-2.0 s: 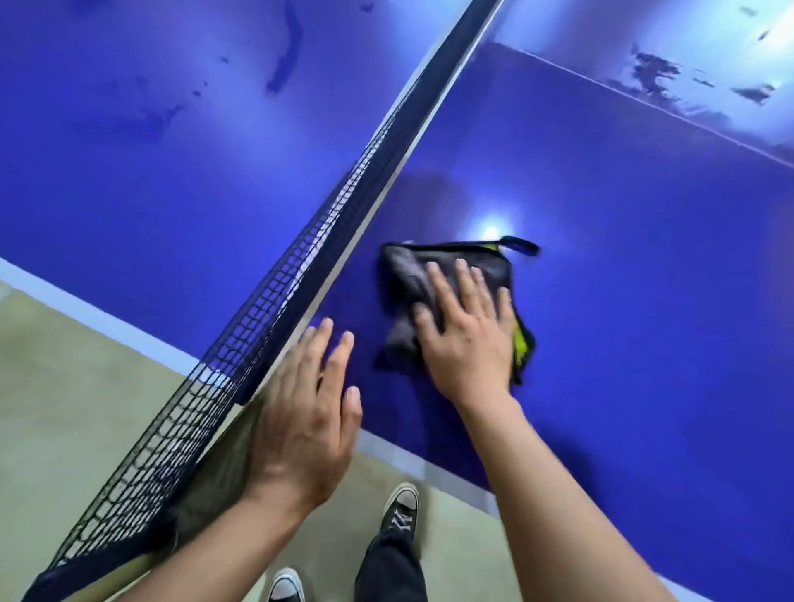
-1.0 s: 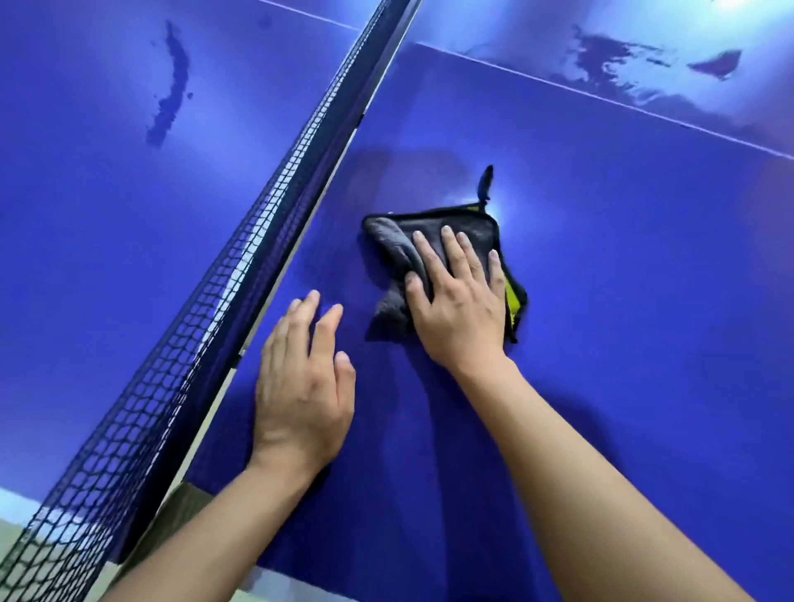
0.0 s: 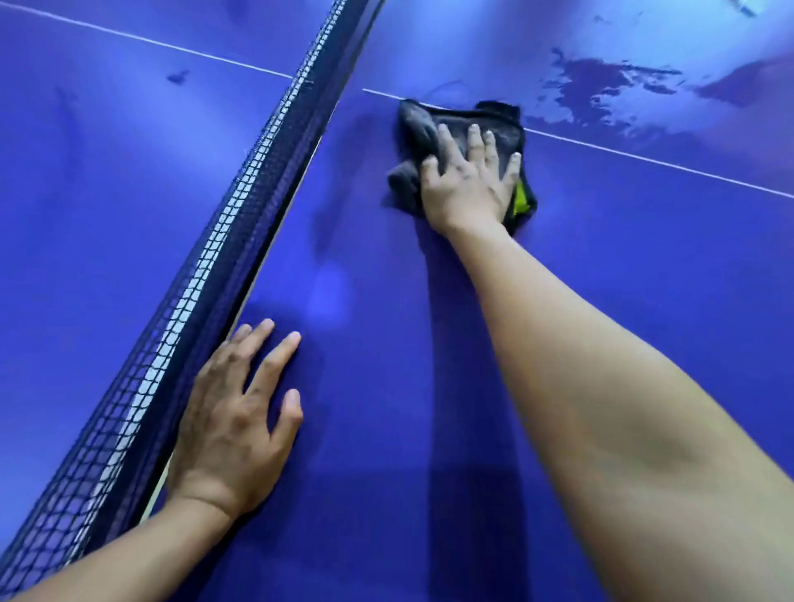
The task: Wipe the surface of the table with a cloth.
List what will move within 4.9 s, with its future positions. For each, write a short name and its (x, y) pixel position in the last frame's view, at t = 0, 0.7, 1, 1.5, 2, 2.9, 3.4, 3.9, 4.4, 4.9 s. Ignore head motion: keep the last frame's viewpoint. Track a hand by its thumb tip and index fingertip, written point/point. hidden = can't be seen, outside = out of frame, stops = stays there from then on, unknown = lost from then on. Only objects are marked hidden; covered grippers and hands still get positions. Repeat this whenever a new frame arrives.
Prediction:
gray and yellow cloth: (460, 164) (378, 191) (586, 265) (363, 258) (589, 354) (598, 482) (272, 466) outside outside outside
left hand: (291, 387)/(289, 337) (291, 389)/(288, 334) (290, 388)/(287, 335) (290, 393)/(285, 337) (277, 415)/(275, 368) outside/(194, 550) outside outside outside outside
right hand: (434, 161)/(448, 130) (345, 193)/(358, 154) (546, 251)/(586, 227) (326, 261)/(341, 217) (543, 339)/(576, 305) (547, 458)/(594, 424) (226, 484)/(238, 418) outside/(593, 591) outside/(124, 601) outside

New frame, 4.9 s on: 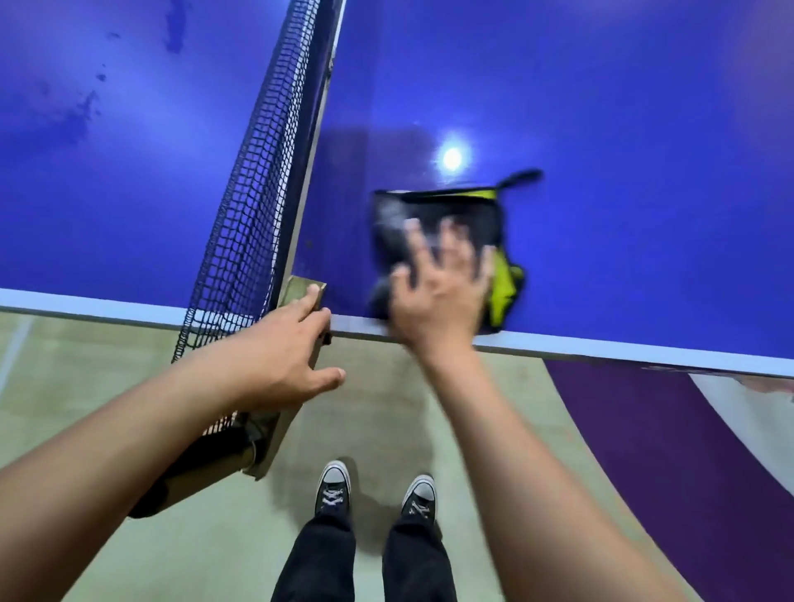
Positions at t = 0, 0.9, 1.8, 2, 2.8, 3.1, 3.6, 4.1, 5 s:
gray and yellow cloth: (445, 261) (540, 306) (44, 232) (119, 240) (215, 246) (246, 161) outside outside (226, 142)
left hand: (349, 370)/(331, 304) (340, 369)/(335, 339) outside outside/(19, 330) (119, 234)/(136, 193) (139, 125)/(145, 87) (157, 48)/(154, 23) (158, 49)/(156, 25) (144, 105)/(139, 64)
right hand: (405, 268)/(418, 224) (530, 314)/(537, 295) (18, 220)/(47, 187) (99, 237)/(127, 202) (192, 246)/(221, 202) (224, 167)/(246, 119) outside outside (196, 139)/(219, 103)

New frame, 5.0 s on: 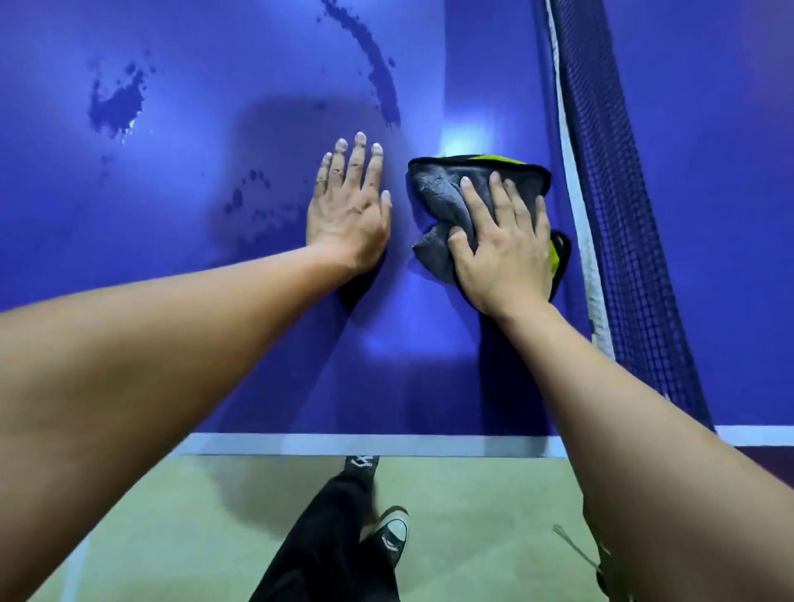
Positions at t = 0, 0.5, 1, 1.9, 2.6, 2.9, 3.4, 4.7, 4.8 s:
gray and yellow cloth: (486, 228) (441, 412) (423, 302) outside outside (357, 84) (317, 332) (323, 23) outside
left hand: (381, 191)/(369, 143) (333, 442)/(334, 383) (310, 285)/(307, 241) (302, 56)/(294, 22) (299, 55)/(290, 20) (263, 99)/(265, 68) (182, 361)/(179, 310) (218, 106)/(214, 71) (219, 104)/(214, 68)
right hand: (456, 229)/(470, 183) (412, 427)/(425, 362) (388, 297)/(402, 246) outside outside (331, 89)/(332, 55) (287, 346)/(288, 290) (296, 17)/outside outside

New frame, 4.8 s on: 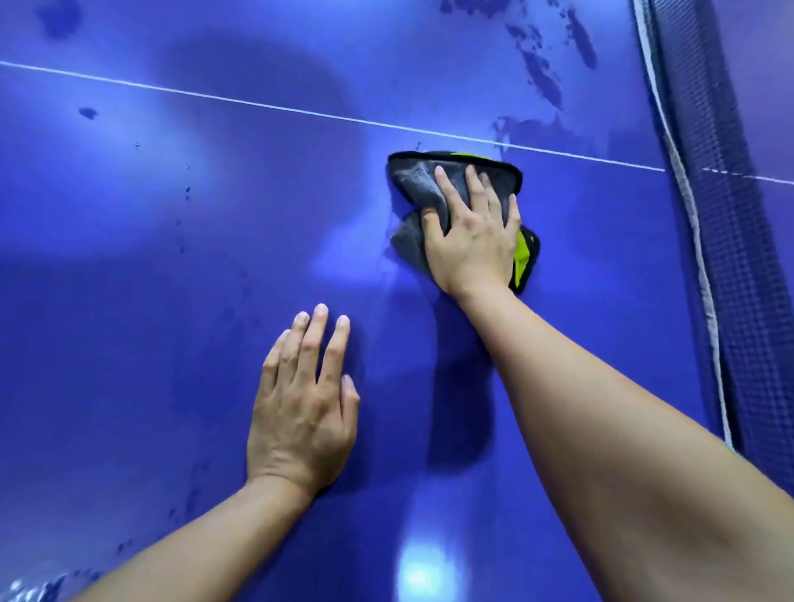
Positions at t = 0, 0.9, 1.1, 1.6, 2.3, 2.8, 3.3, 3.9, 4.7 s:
gray and yellow cloth: (462, 220) (405, 278) (394, 384) outside outside (324, 274) (329, 138) (235, 301) outside
left hand: (338, 376)/(331, 320) (330, 375)/(321, 333) (291, 517)/(293, 460) outside outside/(120, 555) (125, 312)/(125, 259) (118, 306)/(122, 254) (74, 319)/(88, 279) outside
right hand: (431, 211)/(444, 171) (378, 282)/(376, 235) (362, 389)/(361, 334) outside outside/(277, 548) (294, 276)/(297, 225) (297, 134)/(304, 96) (193, 312)/(203, 257) outside

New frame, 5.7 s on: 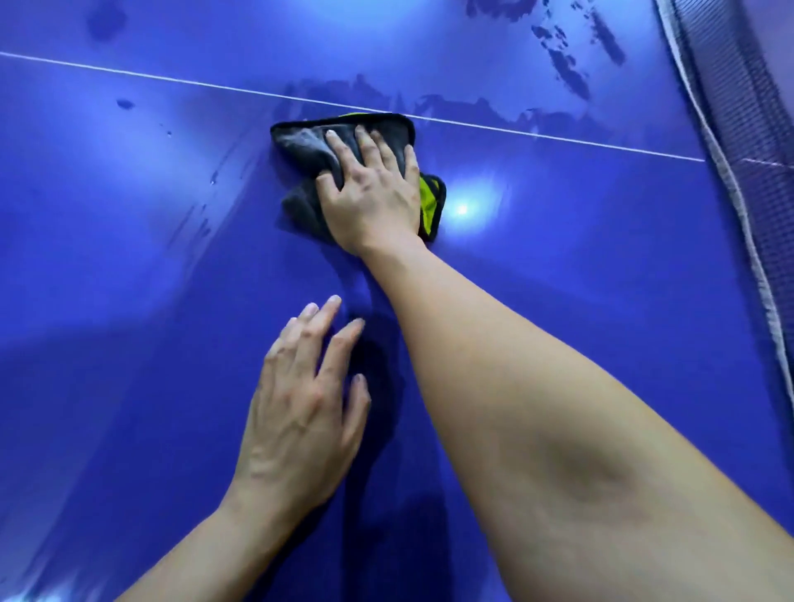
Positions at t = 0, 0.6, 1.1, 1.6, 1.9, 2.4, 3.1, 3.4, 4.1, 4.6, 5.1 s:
gray and yellow cloth: (357, 179) (470, 185) (566, 190) (304, 225) (441, 253) (748, 339) (324, 324) (195, 351) (662, 445) (738, 508) (231, 560)
left hand: (351, 374)/(349, 324) (428, 352)/(414, 303) (379, 380)/(370, 326) (350, 463)/(351, 395) (351, 465)/(354, 395) (359, 471)/(361, 398) outside/(230, 559) outside/(225, 559) outside/(286, 589) outside outside

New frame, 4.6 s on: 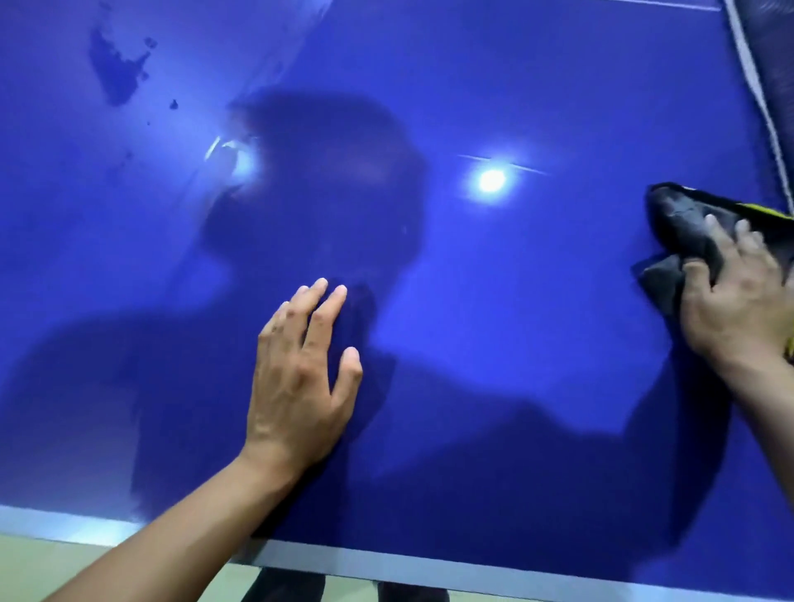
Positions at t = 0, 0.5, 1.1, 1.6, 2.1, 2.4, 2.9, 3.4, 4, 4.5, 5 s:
gray and yellow cloth: (722, 267) (308, 266) (470, 307) outside (519, 377) (222, 375) (344, 408) outside (252, 517) (90, 465) (161, 279)
left hand: (347, 347)/(336, 291) (195, 492)/(207, 421) (342, 534)/(336, 455) (362, 534)/(352, 454) (175, 569)/(184, 495) (92, 596)/(109, 518) outside/(256, 583) outside/(305, 579) outside/(117, 550) outside outside
right hand: (696, 261)/(722, 226) (276, 282)/(281, 225) (439, 306)/(452, 254) (766, 401)/outside (480, 371)/(510, 315) (178, 390)/(197, 326) (308, 427)/(321, 363) (788, 562)/outside (207, 525)/(231, 451) (49, 463)/(75, 390) (122, 274)/(148, 218)

